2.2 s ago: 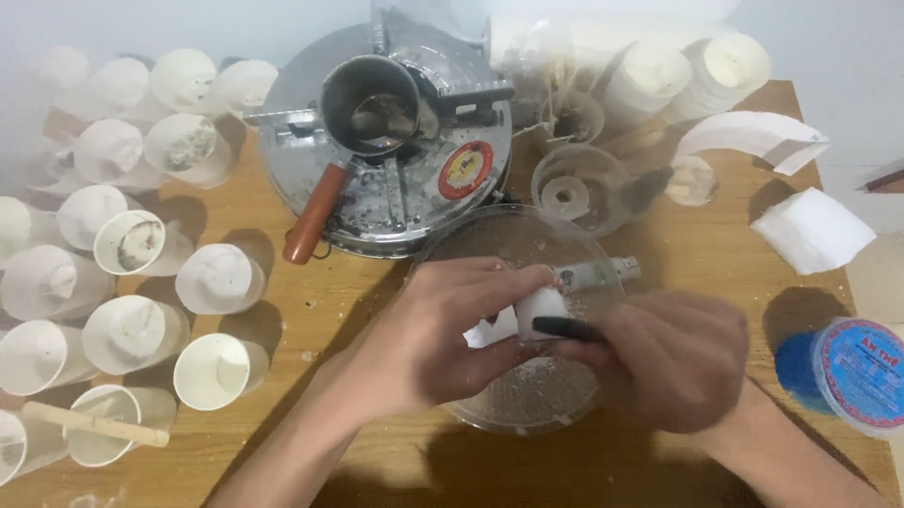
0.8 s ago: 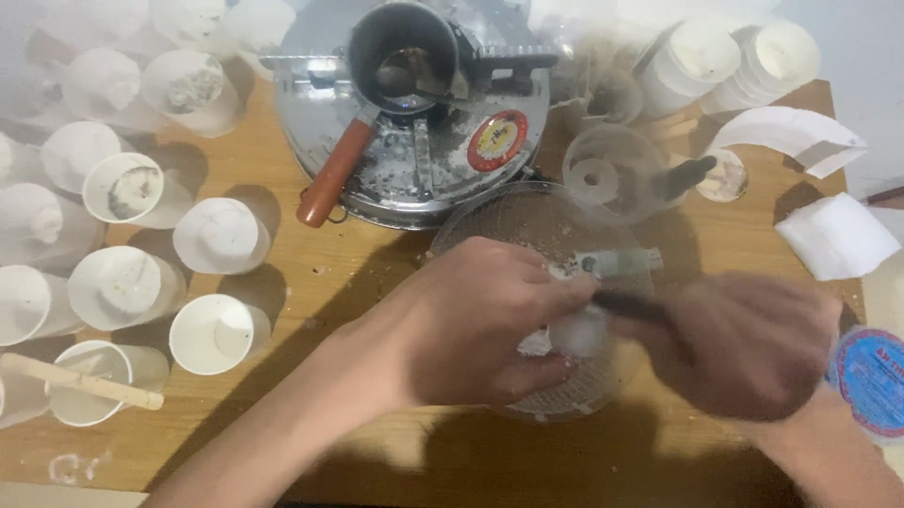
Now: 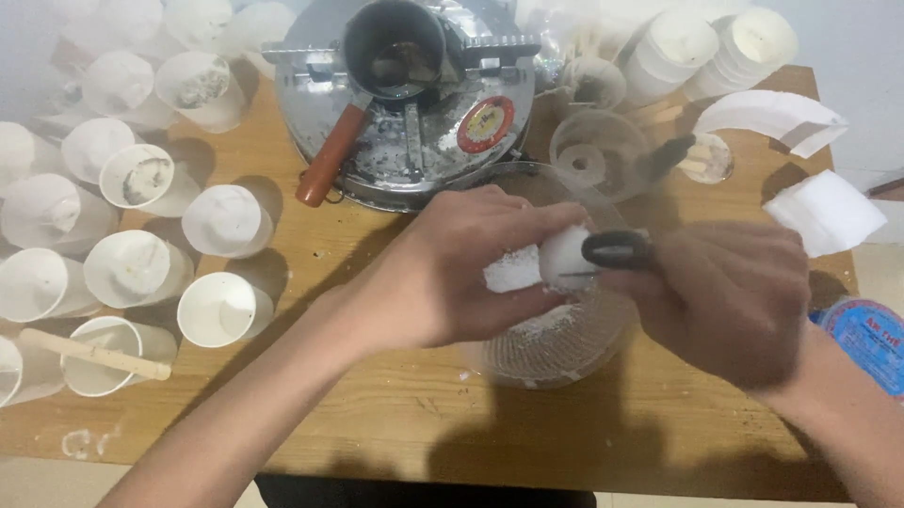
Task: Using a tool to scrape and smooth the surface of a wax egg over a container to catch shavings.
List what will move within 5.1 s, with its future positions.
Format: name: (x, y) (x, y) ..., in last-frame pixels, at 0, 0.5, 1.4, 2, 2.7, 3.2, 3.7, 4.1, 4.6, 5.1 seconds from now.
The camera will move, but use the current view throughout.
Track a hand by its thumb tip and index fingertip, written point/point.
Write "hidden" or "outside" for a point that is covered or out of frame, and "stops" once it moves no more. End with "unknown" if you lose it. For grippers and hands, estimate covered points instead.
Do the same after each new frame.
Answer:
white wax egg: (565, 260) (558, 268) (555, 255) (558, 258) (562, 265) (545, 273) (538, 270) (540, 276) (549, 286) (555, 250)
black-handled scissors: (619, 254) (603, 263) (600, 254) (593, 262) (629, 233) (604, 239) (586, 256) (585, 276) (594, 253) (627, 228)
left hand: (571, 295)/(588, 222) (570, 303)/(584, 236) (573, 289)/(582, 226) (569, 304)/(584, 222) (563, 304)/(588, 221) (542, 308)/(581, 243) (543, 309)/(562, 269) (540, 315)/(573, 258) (539, 318)/(581, 274) (551, 296)/(573, 226)
right hand: (616, 269)/(654, 276) (601, 274)/(604, 258) (600, 264)/(632, 289) (584, 284)/(587, 254) (620, 250)/(679, 288) (597, 264)/(669, 292) (585, 273)/(594, 262) (578, 292)/(571, 269) (591, 272)/(645, 288) (611, 252)/(684, 290)

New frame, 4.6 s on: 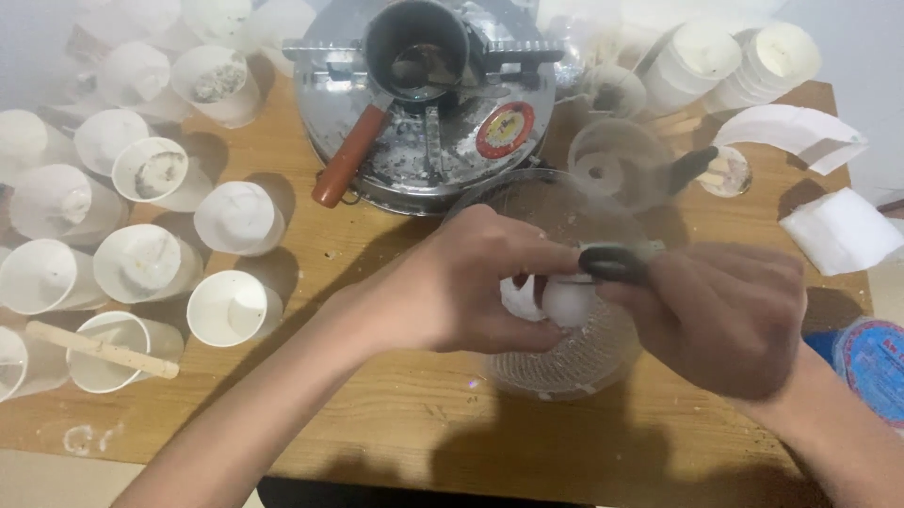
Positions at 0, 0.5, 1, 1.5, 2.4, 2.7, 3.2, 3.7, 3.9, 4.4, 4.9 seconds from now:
white wax egg: (569, 299) (578, 264) (573, 256) (564, 264) (560, 239) (570, 250) (564, 262) (565, 255) (566, 257) (559, 263) (557, 262)
black-handled scissors: (613, 267) (649, 243) (624, 245) (614, 259) (664, 228) (639, 241) (634, 257) (658, 246) (652, 248) (612, 275) (622, 248)
left hand: (557, 332)/(603, 288) (573, 311)/(599, 240) (581, 297)/(596, 215) (577, 299)/(596, 233) (571, 285)/(580, 202) (578, 283)/(584, 221) (570, 291)/(586, 236) (574, 294)/(578, 221) (571, 287)/(580, 227) (579, 287)/(569, 245) (577, 277)/(564, 248)
right hand: (611, 286)/(664, 304) (632, 266)/(705, 308) (614, 265)/(675, 302) (610, 279)/(632, 278) (680, 234)/(702, 293) (634, 250)/(678, 296) (622, 268)/(664, 285) (659, 248)/(716, 312) (645, 258)/(692, 301) (603, 289)/(624, 275) (613, 265)/(674, 291)

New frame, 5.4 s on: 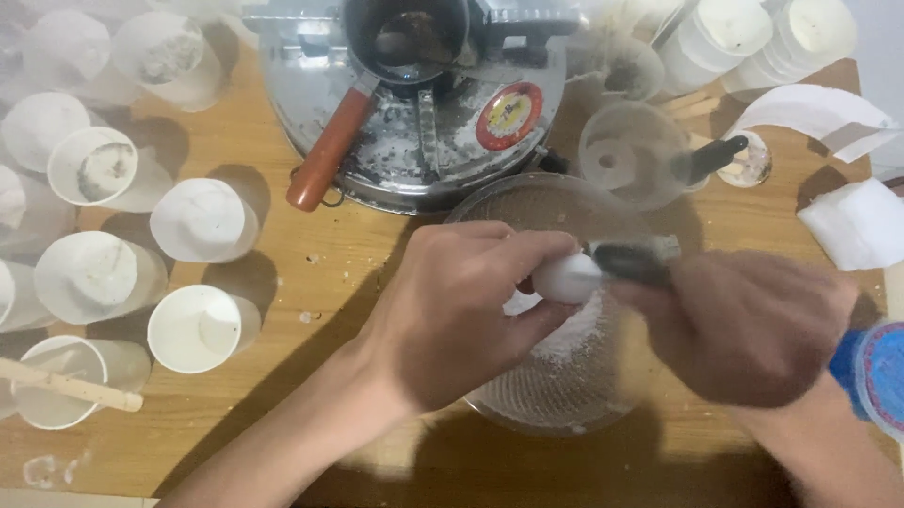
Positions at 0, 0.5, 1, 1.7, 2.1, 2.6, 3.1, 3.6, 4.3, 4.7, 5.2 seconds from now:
white wax egg: (566, 278) (565, 271) (571, 275) (593, 303) (586, 298) (584, 301) (579, 291) (582, 280) (588, 281) (584, 275) (587, 284)
black-handled scissors: (631, 267) (624, 277) (641, 267) (648, 279) (627, 310) (632, 296) (650, 267) (660, 261) (659, 278) (664, 263) (678, 262)
left hand: (584, 297)/(572, 253) (572, 293)/(569, 254) (597, 311)/(593, 252) (603, 332)/(608, 274) (603, 321)/(605, 277) (602, 323)/(604, 276) (593, 314)/(581, 278) (597, 310)/(588, 273) (603, 307)/(601, 258) stops
right hand: (619, 282)/(697, 315) (615, 295)/(679, 308) (628, 279)/(713, 329) (643, 283)/(686, 308) (613, 326)/(635, 291) (607, 291)/(616, 275) (644, 282)/(733, 327) (661, 272)/(718, 323) (645, 294)/(656, 271) (673, 274)/(717, 328) (662, 278)/(703, 307)

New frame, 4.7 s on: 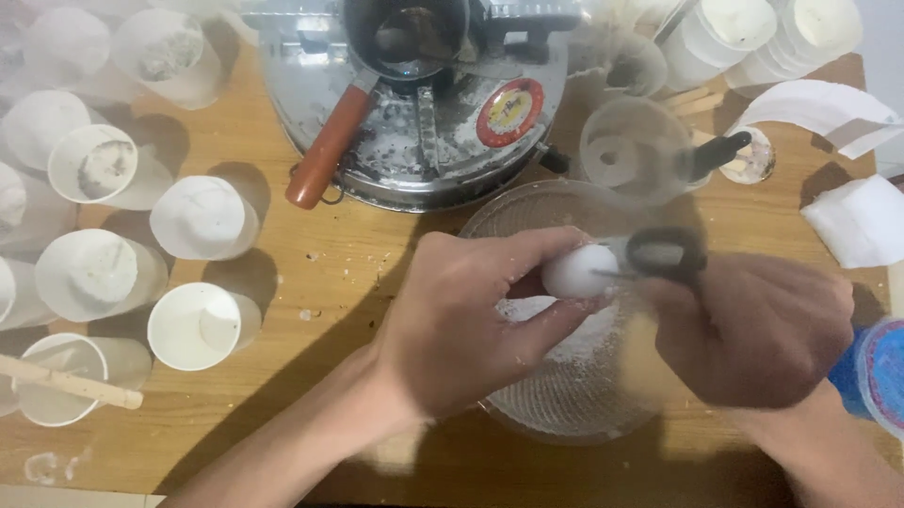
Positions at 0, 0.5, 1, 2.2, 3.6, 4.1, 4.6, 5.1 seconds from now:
white wax egg: (581, 272) (584, 282) (581, 281) (589, 288) (583, 285) (656, 302) (646, 296) (613, 293)
black-handled scissors: (662, 260) (676, 259) (687, 236) (660, 280) (676, 270) (697, 316) (697, 326) (688, 319)
left hand: (602, 303)/(589, 253) (602, 306)/(596, 254) (593, 311)/(593, 254) (613, 319)/(615, 250) (609, 312)/(603, 288) (654, 319)/(652, 269) (660, 308)/(644, 267) (621, 310)/(609, 263)
right hand: (671, 271)/(715, 325) (660, 275)/(701, 304) (695, 244)/(725, 306) (645, 301)/(667, 278) (683, 268)/(699, 277) (715, 333)/(692, 340) (703, 341)/(730, 405) (704, 323)/(712, 390)

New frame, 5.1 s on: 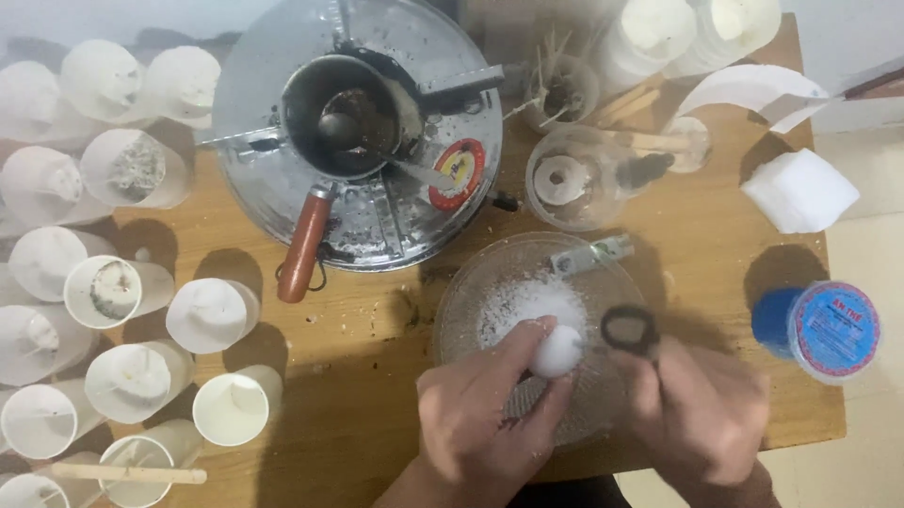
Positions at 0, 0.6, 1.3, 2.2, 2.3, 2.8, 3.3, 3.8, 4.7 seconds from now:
white wax egg: (557, 350) (562, 355) (565, 357) (579, 374) (580, 373) (593, 398) (576, 380) (583, 377) (585, 378)
black-handled scissors: (629, 339) (623, 343) (660, 359) (645, 362) (642, 361) (639, 358) (636, 354) (639, 356) (621, 327)
left hand: (565, 361)/(550, 327) (570, 367)/(556, 334) (572, 375)/(558, 323) (592, 395)/(589, 351) (591, 400)/(588, 354) (605, 430)/(609, 368) (592, 400)/(607, 357) (604, 411)/(592, 350) (593, 413)/(607, 351)
right hand: (638, 345)/(652, 393) (633, 348)/(657, 400) (669, 372)/(684, 425) (662, 364)/(640, 398) (652, 360)/(647, 396) (660, 363)/(638, 401) (650, 353)/(661, 406) (652, 360)/(648, 399) (623, 354)/(622, 352)

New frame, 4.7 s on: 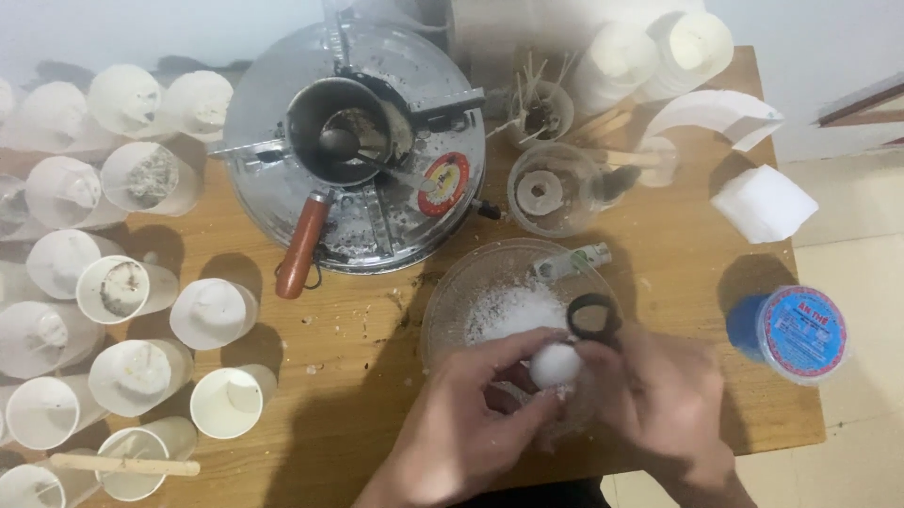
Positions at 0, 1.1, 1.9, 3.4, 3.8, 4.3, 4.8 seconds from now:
white wax egg: (555, 365) (531, 355) (530, 351) (538, 371) (552, 369) (539, 359) (556, 362)
black-handled scissors: (593, 325) (596, 326) (586, 338) (617, 332) (615, 331) (619, 326) (602, 308)
left hand: (562, 396)/(576, 340) (532, 380)/(532, 340) (532, 365)/(531, 339) (542, 394)/(536, 350) (569, 412)/(547, 347) (551, 386)/(530, 341) (564, 391)/(554, 333)
right hand: (594, 349)/(595, 349) (609, 333)/(597, 336) (579, 357)/(601, 364) (619, 343)/(656, 392) (616, 356)/(628, 402) (621, 350)/(631, 405) (605, 335)/(624, 385)

